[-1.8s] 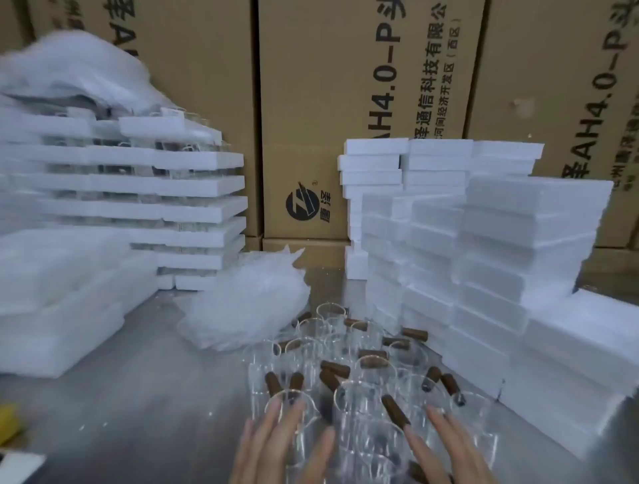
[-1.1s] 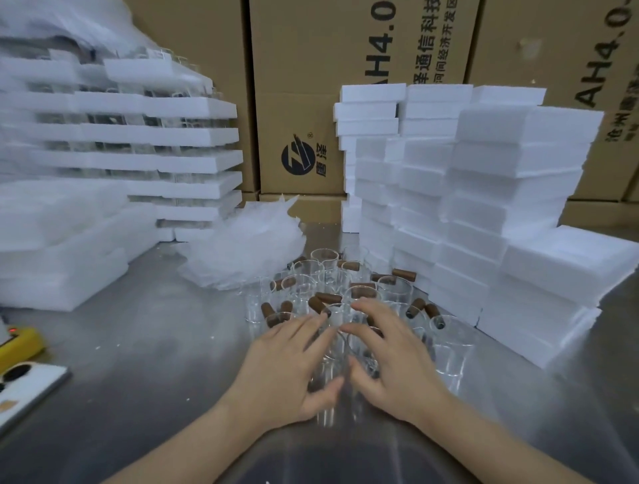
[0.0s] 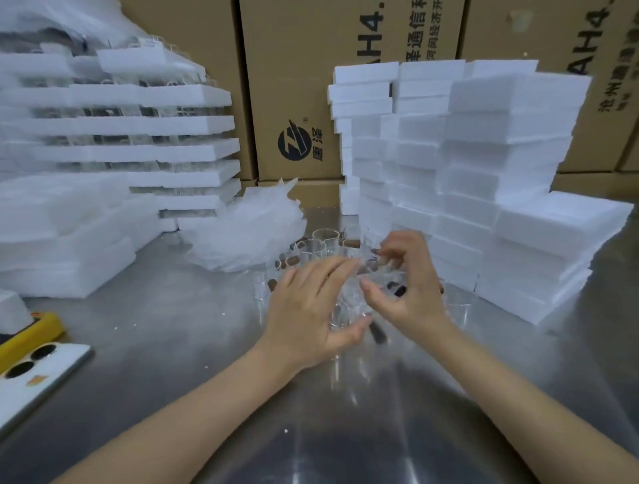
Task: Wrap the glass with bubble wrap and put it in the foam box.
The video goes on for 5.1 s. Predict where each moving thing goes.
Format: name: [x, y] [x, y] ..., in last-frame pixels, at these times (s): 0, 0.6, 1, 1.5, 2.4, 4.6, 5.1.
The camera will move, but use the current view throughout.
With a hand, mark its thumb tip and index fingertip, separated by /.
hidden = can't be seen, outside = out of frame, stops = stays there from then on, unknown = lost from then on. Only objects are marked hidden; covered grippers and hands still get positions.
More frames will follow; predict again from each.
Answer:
glass cup with wooden handle: [357, 294] [320, 247] [334, 244] [347, 240] [400, 207] hidden [370, 223]
bubble wrap bag: hidden hidden [263, 214] [269, 205] [331, 251] [444, 295] [419, 257]
left hand: [368, 306]/[351, 256] [333, 264]/[307, 221] [261, 215]/[250, 197] [241, 195]/[239, 207] [326, 235]/[336, 198] [471, 258]/[489, 257] [399, 228]/[366, 210]
right hand: [359, 274]/[373, 250] [347, 248]/[340, 238] [359, 249]/[352, 246] [372, 240]/[364, 241] [416, 219]/[395, 225] unknown

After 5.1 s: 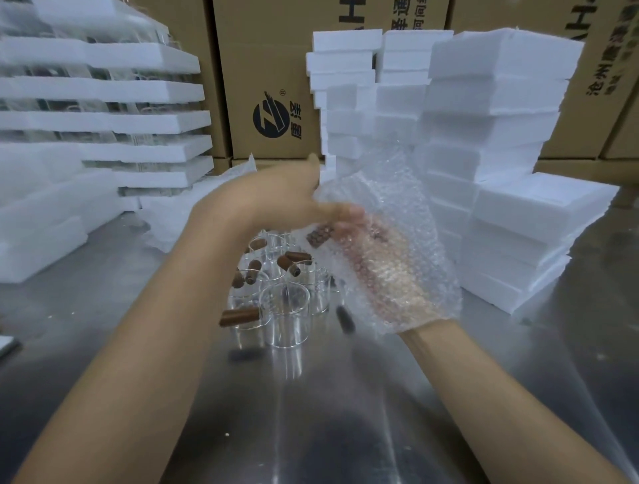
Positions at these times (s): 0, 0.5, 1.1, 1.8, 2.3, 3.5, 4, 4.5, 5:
glass cup with wooden handle: [344, 205] [321, 207] [321, 227] [336, 235] [338, 230] [314, 229] [310, 231] [306, 245] [329, 252]
bubble wrap bag: [387, 239] [357, 212] [347, 208] [346, 235] [338, 222] [317, 231] [315, 231] [312, 240] [329, 240]
left hand: [364, 206]/[332, 187] [339, 199]/[313, 169] [324, 218]/[313, 206] [341, 241]/[338, 226] [331, 223]/[333, 213] [305, 214]/[298, 184] [288, 217]/[292, 245] [299, 223]/[300, 233] [328, 242]/[342, 229]

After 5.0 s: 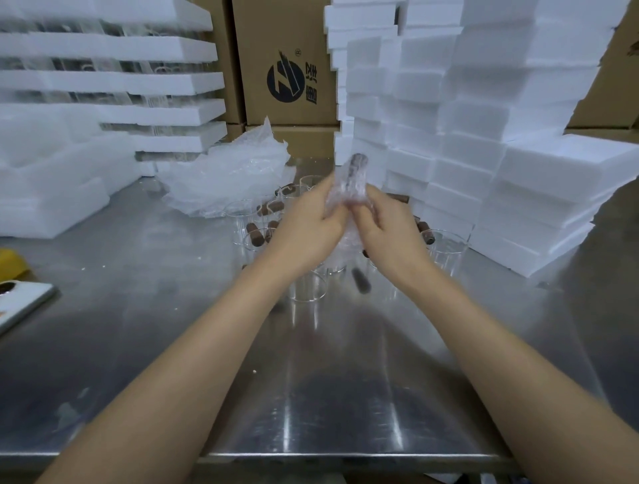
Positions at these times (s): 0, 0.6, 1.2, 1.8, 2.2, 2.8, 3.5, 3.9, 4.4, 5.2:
glass cup with wooden handle: [349, 210] [352, 202] [353, 202] [346, 194] [351, 196] [346, 189] [356, 212] [346, 192] [304, 151] [313, 166]
bubble wrap bag: [349, 198] [353, 194] [353, 194] [339, 184] [345, 193] [336, 182] [356, 212] [346, 192] [304, 149] [313, 164]
white foam box tray: [571, 164] [571, 164] [571, 164] [571, 164] [571, 164] [571, 164] [571, 164] [571, 164] [554, 37] [348, 218]
left hand: [349, 198]/[363, 185] [352, 193]/[349, 190] [353, 192]/[340, 159] [320, 183]/[324, 209] [340, 207]/[351, 208] [334, 187]/[344, 189] [358, 238]/[359, 173] [369, 213]/[334, 152] [328, 162]/[272, 114] [322, 193]/[307, 127]
right hand: [359, 202]/[346, 211] [355, 188]/[364, 176] [361, 192]/[363, 174] [342, 194]/[365, 157] [364, 208]/[364, 162] [359, 188]/[359, 155] [359, 189]/[354, 188] [536, 167]/[568, 151] [498, 113]/[513, 114] [358, 256]/[362, 230]

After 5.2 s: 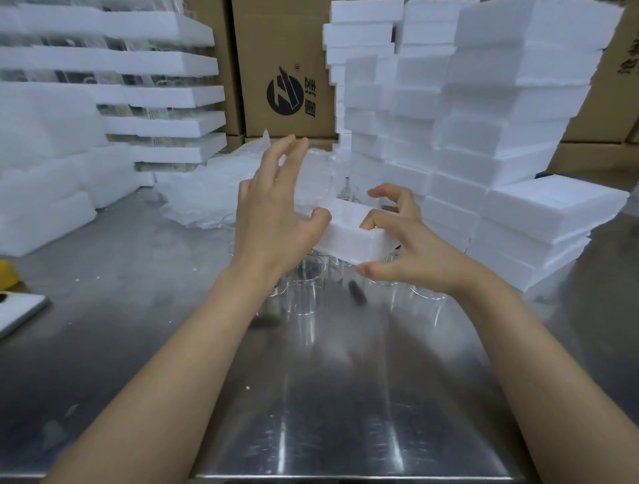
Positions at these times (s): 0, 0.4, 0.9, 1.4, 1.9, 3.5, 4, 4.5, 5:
glass cup with wooden handle: [310, 180] [344, 209] [353, 208] [352, 205] [353, 205] [350, 203] hidden hidden hidden
bubble wrap bag: [310, 178] [344, 206] [353, 204] [349, 202] [350, 202] [345, 201] hidden hidden hidden
white foam box tray: [344, 232] [324, 236] [331, 234] [331, 227] [332, 227] [329, 228] [329, 228] [330, 236] [332, 236]
white foam box lid: [554, 205] [554, 205] [554, 205] [554, 205] [554, 205] hidden [346, 166] [329, 188] [330, 194]
left hand: [319, 206]/[304, 142] [340, 224]/[342, 168] [306, 193]/[312, 165] [293, 207]/[294, 202] [305, 203]/[304, 208] [267, 183]/[281, 181] [282, 155]/[280, 146] [276, 177]/[264, 196] [276, 180]/[280, 186]
right hand: [354, 270]/[358, 244] [358, 277]/[358, 245] [371, 263]/[376, 183] [382, 235]/[381, 185] [374, 217]/[376, 197] unknown

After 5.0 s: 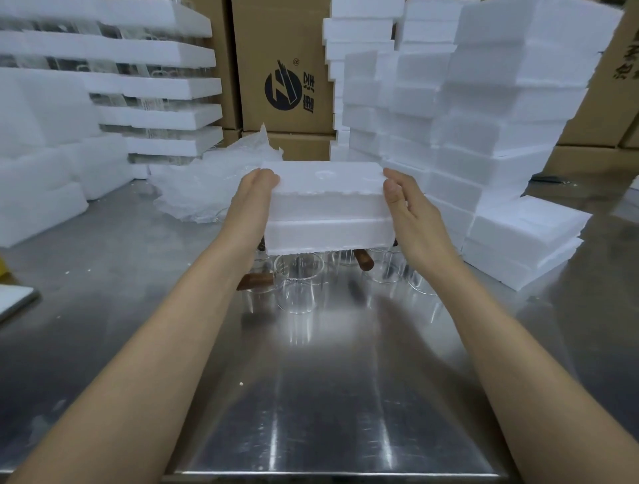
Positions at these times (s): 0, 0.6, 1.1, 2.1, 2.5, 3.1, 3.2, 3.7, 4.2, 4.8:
white foam box tray: [329, 233] [323, 226] [315, 229] [167, 234] [111, 235] [192, 231] [192, 231] [186, 225] stops
white foam box lid: [327, 190] [326, 179] [318, 178] [166, 198] [107, 206] [183, 200] [183, 200] [183, 185] stops
glass cup with wooden handle: [301, 282] [301, 282] [301, 282] [301, 282] [301, 282] [301, 282] [301, 282] [301, 282] [301, 285] [316, 266]
left hand: [272, 175]/[277, 180] [273, 166]/[266, 158] [265, 158]/[270, 164] unknown
right hand: [391, 178]/[383, 166] [372, 199]/[384, 163] [363, 199]/[381, 158] [366, 218]/[351, 197] [365, 223]/[349, 208] [364, 228]/[346, 222] [363, 230]/[344, 225] [374, 222]/[357, 220] [487, 234]/[500, 216] [504, 113]/[537, 58]

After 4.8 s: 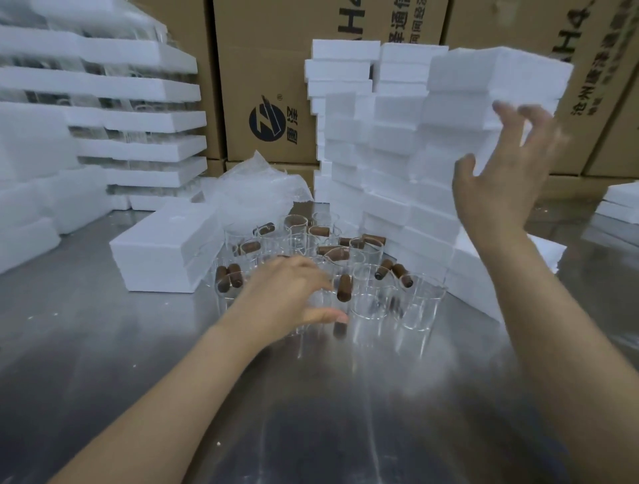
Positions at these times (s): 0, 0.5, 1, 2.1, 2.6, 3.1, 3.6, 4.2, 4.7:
white foam box tray: [499, 72] [472, 60] [321, 200] [318, 259] [303, 253] [310, 254] stops
bubble wrap bag: hidden hidden hidden [257, 185] [268, 178] [225, 165] [246, 196] [277, 228] [294, 249]
glass cup with wooden handle: [300, 304] [292, 302] [284, 300] stops
glass cup with wooden handle: [372, 293] [372, 293] [372, 293] [372, 293] [372, 293] [372, 293] [372, 293] [368, 299] [387, 267]
left hand: [349, 317]/[335, 287] [345, 305]/[329, 287] [265, 210]/[246, 190] [238, 200]/[240, 215] [238, 167]/[246, 161] [175, 157]/[160, 148] [202, 208]/[202, 212] [235, 213]/[234, 210] [207, 250]/[242, 230]
right hand: [475, 156]/[501, 107] [453, 66]/[479, 37] [402, 182]/[398, 176] [369, 238]/[359, 245] [346, 263]/[342, 251] [475, 234]/[466, 217] [488, 270]/[489, 269] [367, 310]/[379, 297] [393, 265]/[415, 269]

